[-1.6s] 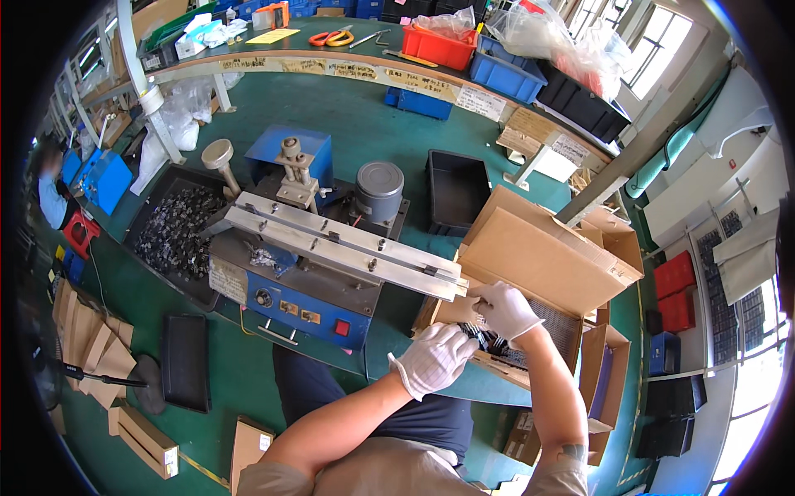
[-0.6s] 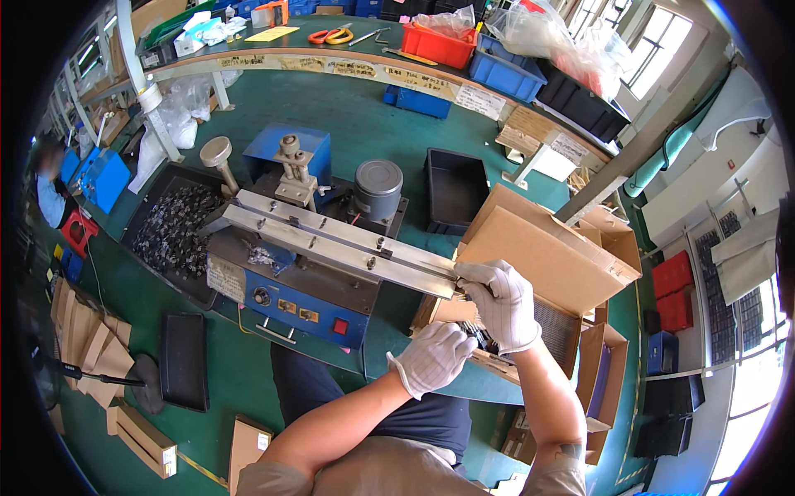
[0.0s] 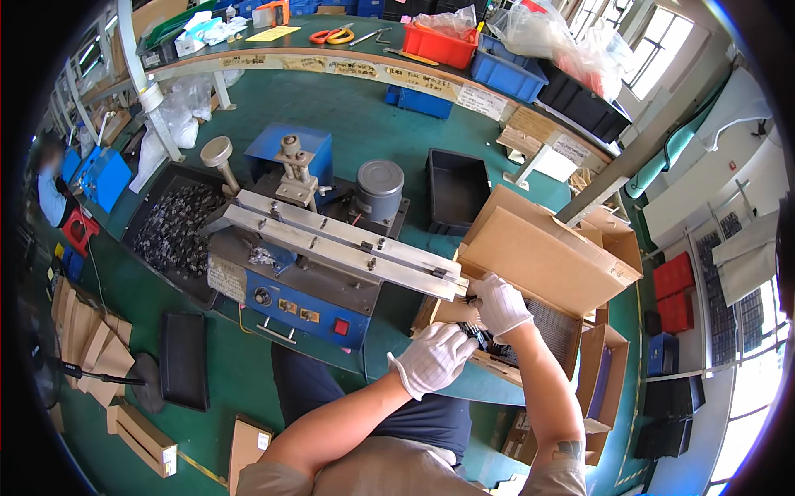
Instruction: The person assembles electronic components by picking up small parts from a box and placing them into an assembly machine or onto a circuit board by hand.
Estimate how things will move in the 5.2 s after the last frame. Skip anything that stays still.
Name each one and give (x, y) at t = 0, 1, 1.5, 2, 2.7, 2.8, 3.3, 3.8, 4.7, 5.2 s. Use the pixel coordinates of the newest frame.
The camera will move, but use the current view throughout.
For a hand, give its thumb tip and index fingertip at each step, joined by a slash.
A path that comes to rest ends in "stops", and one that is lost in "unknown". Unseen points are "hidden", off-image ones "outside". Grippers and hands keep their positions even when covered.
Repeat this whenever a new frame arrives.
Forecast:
small black electronic component: (473, 299) (481, 289) (459, 277) (405, 258) stops
small black electronic component: hidden hidden hidden (487, 315) (491, 286) (496, 283) (475, 288) (406, 258) stops
right hand: (481, 302)/(477, 294) (495, 292)/(480, 276) (471, 286)/(462, 263) (491, 318)/(494, 314) (495, 291)/(492, 287) (500, 286)/(494, 280) (488, 295)/(478, 275) (476, 283)/(473, 258) (481, 317)/(489, 300) (485, 315)/(485, 305)

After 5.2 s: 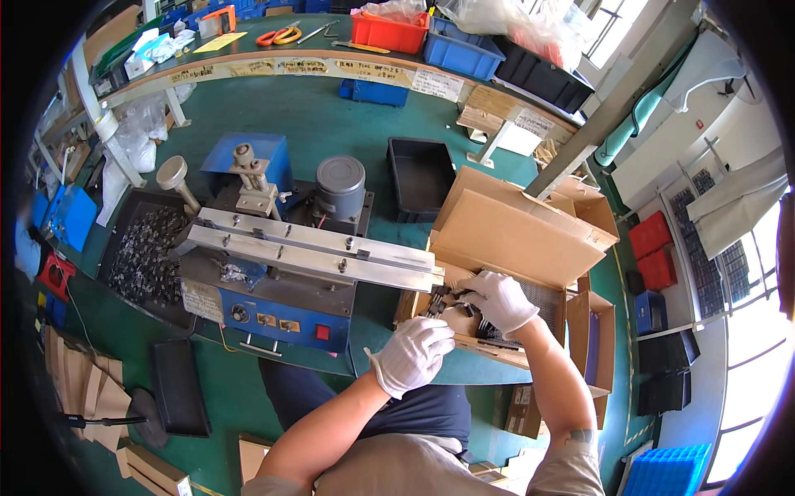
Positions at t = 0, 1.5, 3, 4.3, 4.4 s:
small black electronic component: (458, 294) (433, 263) (299, 238) stops
small black electronic component: hidden hidden (458, 263) (413, 260) (413, 260)
right hand: (466, 299)/(465, 289) (447, 269)/(438, 255) (466, 268)/(446, 241) (463, 298)/(454, 288) (463, 296)/(455, 287)

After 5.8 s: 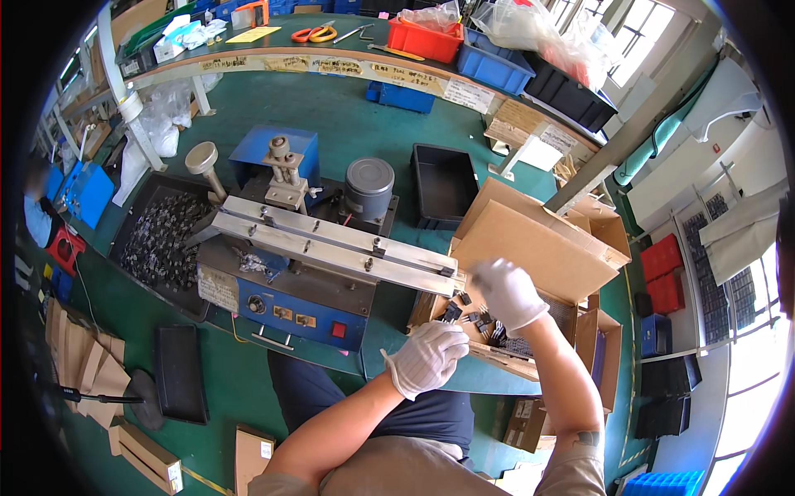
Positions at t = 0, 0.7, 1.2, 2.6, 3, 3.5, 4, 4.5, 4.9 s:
small black electronic component: hidden (463, 296) (454, 297) (331, 241) stops
small black electronic component: hidden hidden hidden hidden (456, 304) (468, 285) (439, 271) (408, 264) (408, 264)
right hand: (478, 290)/(477, 278) (467, 304)/(468, 294) (466, 304)/(466, 299) (476, 271)/(475, 254) (460, 311)/(466, 303) (483, 284)/(471, 274) (460, 279)/(451, 254) (448, 308)/(456, 291) (447, 311)/(454, 301)

